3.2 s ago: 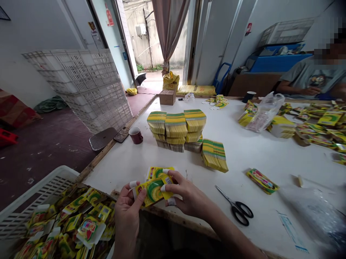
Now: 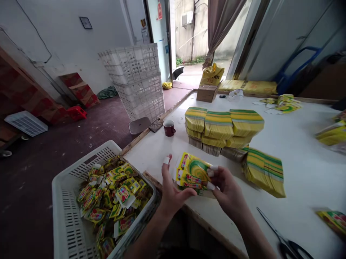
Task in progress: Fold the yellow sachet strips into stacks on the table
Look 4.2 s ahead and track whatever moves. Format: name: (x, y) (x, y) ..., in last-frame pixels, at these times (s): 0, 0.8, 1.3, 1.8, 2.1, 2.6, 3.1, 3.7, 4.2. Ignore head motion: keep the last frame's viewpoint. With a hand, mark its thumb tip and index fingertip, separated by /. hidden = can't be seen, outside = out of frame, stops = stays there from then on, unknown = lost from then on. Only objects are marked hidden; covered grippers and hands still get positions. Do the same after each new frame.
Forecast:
yellow-green printed carton: (194, 171) (207, 171) (211, 171) (177, 187) (182, 190) (189, 185) (196, 187) (195, 189) (198, 192)
left hand: (194, 193)/(173, 159) (145, 194)/(142, 197) (119, 177)/(117, 175) (163, 201)/(172, 171) (164, 179)/(181, 178) (176, 194)/(170, 163) (201, 203)/(189, 176) (194, 200)/(188, 182) (190, 202)/(193, 185)
right hand: (207, 184)/(207, 171) (209, 192)/(213, 176) (212, 192)/(216, 177) (191, 200)/(190, 185) (188, 208)/(187, 191) (208, 188)/(199, 187) (211, 189)/(205, 177) (206, 185)/(205, 171) (206, 190)/(203, 182)

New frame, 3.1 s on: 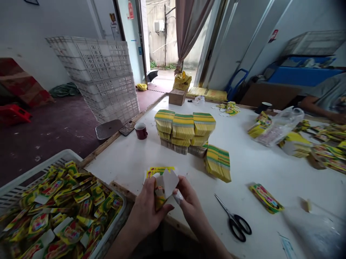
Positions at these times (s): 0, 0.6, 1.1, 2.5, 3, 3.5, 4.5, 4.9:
left hand: (169, 203)/(157, 178) (163, 202)/(157, 184) (159, 205)/(161, 187) (162, 205)/(166, 185) (164, 196)/(157, 175) (154, 182)/(147, 173) stops
right hand: (175, 188)/(170, 177) (172, 184)/(172, 171) (172, 189)/(170, 182) (171, 185)/(166, 185) (167, 197)/(164, 179) (174, 189)/(169, 177) (171, 194)/(167, 186) (172, 196)/(167, 190)

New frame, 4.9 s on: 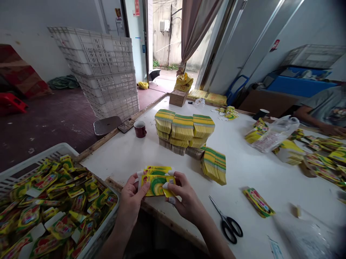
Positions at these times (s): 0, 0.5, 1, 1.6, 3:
left hand: (151, 181)/(146, 173) (152, 183)/(147, 173) (152, 183)/(146, 173) (161, 185)/(149, 171) (102, 194)/(90, 191)
right hand: (168, 196)/(163, 189) (170, 196)/(168, 187) (170, 195)/(166, 187) (170, 199)/(168, 190) (173, 189)/(165, 176)

